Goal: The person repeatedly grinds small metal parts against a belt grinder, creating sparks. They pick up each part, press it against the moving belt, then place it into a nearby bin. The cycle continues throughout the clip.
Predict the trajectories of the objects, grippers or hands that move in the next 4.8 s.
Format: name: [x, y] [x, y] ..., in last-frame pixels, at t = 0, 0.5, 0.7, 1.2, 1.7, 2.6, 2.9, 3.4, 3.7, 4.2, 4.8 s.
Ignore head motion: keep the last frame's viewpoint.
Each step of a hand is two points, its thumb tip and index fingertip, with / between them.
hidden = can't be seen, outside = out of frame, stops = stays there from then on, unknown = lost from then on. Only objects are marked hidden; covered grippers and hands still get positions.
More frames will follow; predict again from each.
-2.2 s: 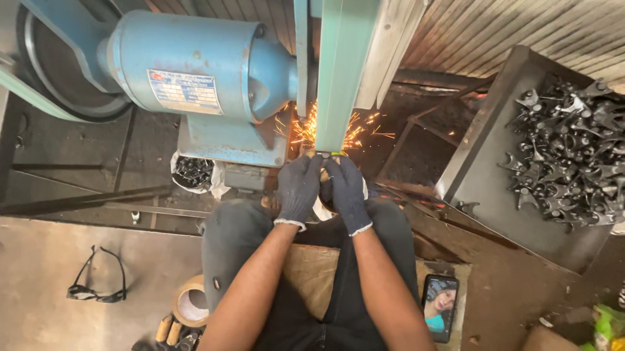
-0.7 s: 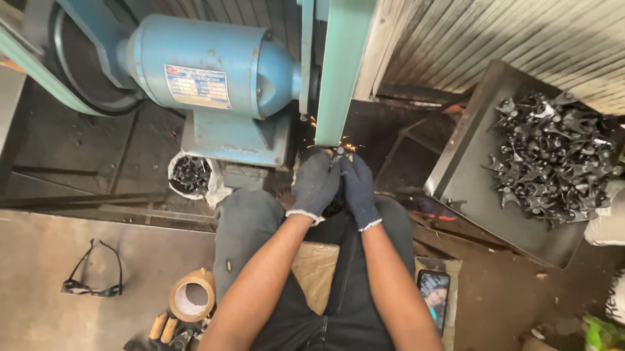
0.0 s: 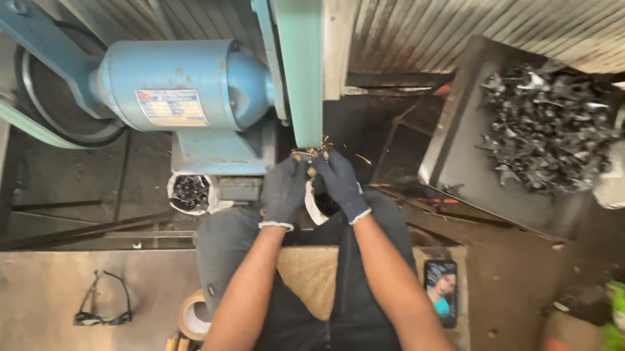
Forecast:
dark forked metal part: [311, 155] [324, 156] [325, 155] [326, 168] [325, 184] [314, 170] [316, 156] [321, 173] [319, 163] [323, 167] [332, 148]
left hand: [304, 165]/[300, 161] [316, 159]/[315, 164] [321, 160]/[320, 168] [320, 166]/[318, 168] [316, 182]/[323, 190] [311, 169]/[309, 173] [309, 155]/[306, 159] [315, 172]/[324, 177] [308, 173]/[316, 174] [317, 171]/[320, 168] [330, 166]/[333, 163]
right hand: [318, 163]/[316, 165] [333, 154]/[330, 159] [333, 152]/[329, 153] [326, 179]/[333, 155] [320, 203]/[316, 172] [317, 176]/[314, 157] [312, 164]/[309, 150] [311, 187]/[309, 167] [312, 168]/[308, 163] [327, 176]/[326, 157] [336, 134]/[335, 132]

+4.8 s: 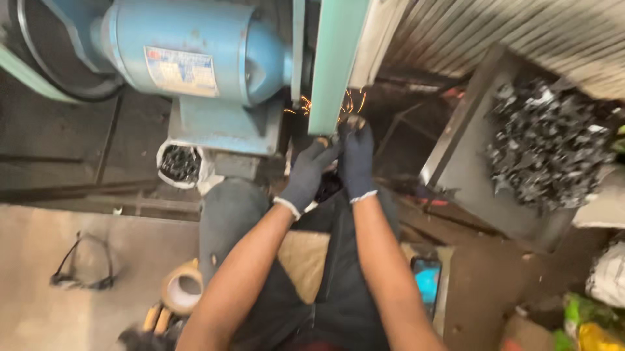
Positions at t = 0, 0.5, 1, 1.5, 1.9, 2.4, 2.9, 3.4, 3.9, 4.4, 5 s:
dark forked metal part: hidden hidden hidden hidden hidden hidden hidden [371, 187] [331, 196] [335, 199] [344, 199]
left hand: [334, 154]/[337, 151] [332, 179]/[324, 173] [346, 246]/[354, 230] [358, 240]/[355, 220] [344, 241]/[353, 221] [355, 235]/[348, 216] [353, 244]/[353, 229] [347, 216]/[348, 210] [337, 210]/[335, 207] [334, 210]/[336, 189] [334, 213]/[338, 190]
right hand: [344, 123]/[343, 120] [431, 234]/[462, 215] [476, 199]/[501, 194] [460, 186]/[492, 173] [457, 200]/[494, 183] [442, 273]/[475, 261] [464, 170]/[491, 166] [372, 195]/[389, 181] [321, 209]/[341, 190] [342, 196]/[345, 189] [340, 208]/[337, 203]

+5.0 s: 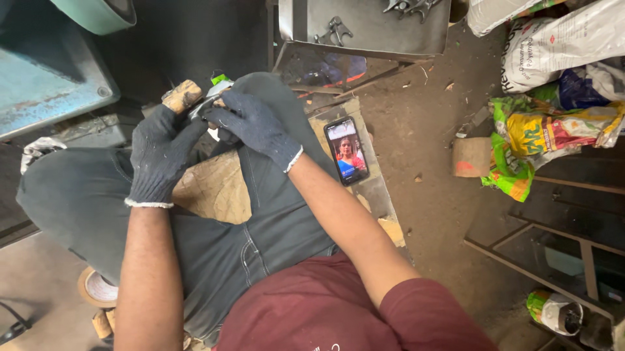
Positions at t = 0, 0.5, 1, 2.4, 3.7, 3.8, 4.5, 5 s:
dark forked metal part: [208, 101] [164, 75] [164, 63] [162, 64] [155, 70] [152, 71] [161, 49] [179, 41]
left hand: [204, 121]/[193, 93] [151, 79]/[145, 92] [154, 61]/[161, 85] [149, 62]/[152, 63] [137, 68]/[140, 74] [141, 66]/[145, 78] [157, 58]/[163, 71] [163, 44]/[171, 50]
right hand: [212, 114]/[209, 111] [174, 76]/[171, 77] [173, 59]/[172, 58] [174, 67]/[174, 66] [168, 64]/[165, 67] [165, 67]/[166, 72] [170, 41]/[174, 49] [188, 49]/[190, 41]

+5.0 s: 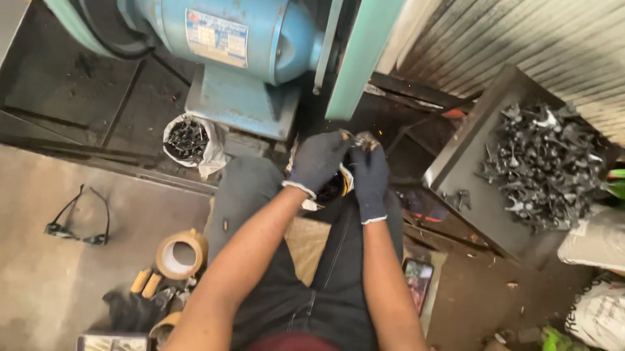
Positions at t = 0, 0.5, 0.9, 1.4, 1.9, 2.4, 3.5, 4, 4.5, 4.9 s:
dark forked metal part: [355, 141] [339, 175] [328, 147] [339, 148] [331, 135] [329, 147] [350, 132] hidden hidden hidden
dark forked metal part: [461, 199] [461, 199] [461, 199] [461, 199] [461, 199] [461, 199] [461, 199] [429, 190] [389, 180] [351, 170]
left hand: [349, 140]/[346, 143] [335, 170]/[335, 172] [322, 144]/[322, 145] [327, 149]/[328, 149] [325, 135]/[318, 139] [321, 145]/[322, 150] [340, 143]/[348, 140] [342, 170]/[335, 167] [370, 162]/[369, 145] [345, 170]/[351, 156]
right hand: [355, 148]/[359, 143] [329, 189]/[332, 160] [322, 151]/[318, 141] [331, 159]/[331, 138] [325, 144]/[326, 127] [323, 155]/[321, 138] [355, 124]/[359, 118] [447, 181]/[458, 173] unknown

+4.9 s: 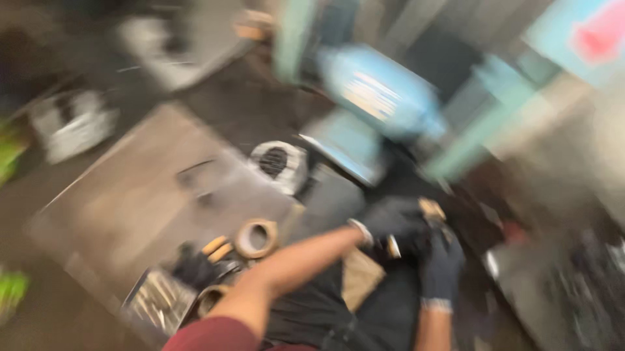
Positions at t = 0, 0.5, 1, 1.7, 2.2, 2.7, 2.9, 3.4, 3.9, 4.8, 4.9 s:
dark forked metal part: [436, 226] [409, 187] [456, 214] [441, 204] [428, 204] [422, 195] [424, 200] [424, 205] [423, 195] [433, 201] [437, 201]
left hand: [429, 225]/[437, 217] [400, 190]/[387, 195] [435, 212]/[435, 209] [426, 206]/[416, 206] [417, 203]/[410, 204] [408, 196]/[401, 202] [412, 202]/[403, 209] [408, 212]/[408, 204] [403, 196]/[395, 202] [424, 204]/[416, 211] [424, 204]/[416, 208]
right hand: [436, 229]/[430, 223] [405, 201]/[402, 198] [442, 224]/[440, 218] [433, 214]/[429, 209] [418, 214]/[416, 213] [409, 207]/[406, 206] [414, 213]/[410, 214] [417, 211]/[410, 211] [413, 206]/[409, 208] [435, 210]/[430, 208] [437, 211]/[433, 207]

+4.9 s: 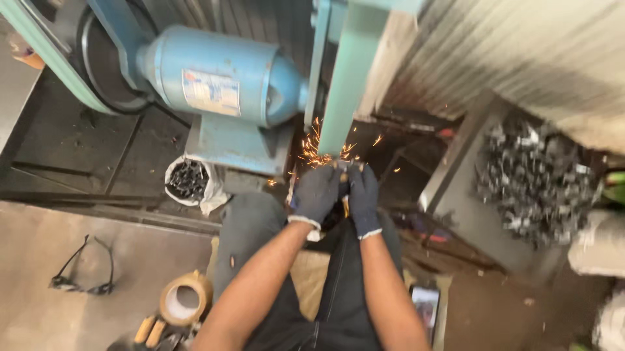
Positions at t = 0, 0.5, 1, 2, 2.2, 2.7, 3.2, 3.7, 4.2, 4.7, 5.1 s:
dark forked metal part: [343, 165] [327, 201] [325, 173] [324, 165] [327, 189] [327, 167] [334, 180] [340, 168] hidden hidden hidden
dark forked metal part: hidden hidden hidden hidden hidden hidden hidden hidden hidden [472, 194] [333, 199]
left hand: [337, 167]/[333, 172] [327, 198]/[324, 198] [318, 175]/[319, 181] [322, 168]/[316, 168] [321, 183]/[320, 190] [318, 173]/[324, 179] [328, 179]/[323, 185] [327, 181]/[330, 170] [349, 227]/[341, 221] [351, 215]/[353, 212] [326, 200]/[330, 189]
right hand: [352, 169]/[347, 164] [324, 213]/[326, 187] [319, 180]/[316, 170] [320, 177]/[319, 161] [324, 199]/[321, 178] [325, 174]/[318, 167] [340, 178]/[349, 161] [352, 166]/[352, 156] [468, 196]/[482, 190] [469, 193]/[474, 186] [347, 207]/[340, 201]

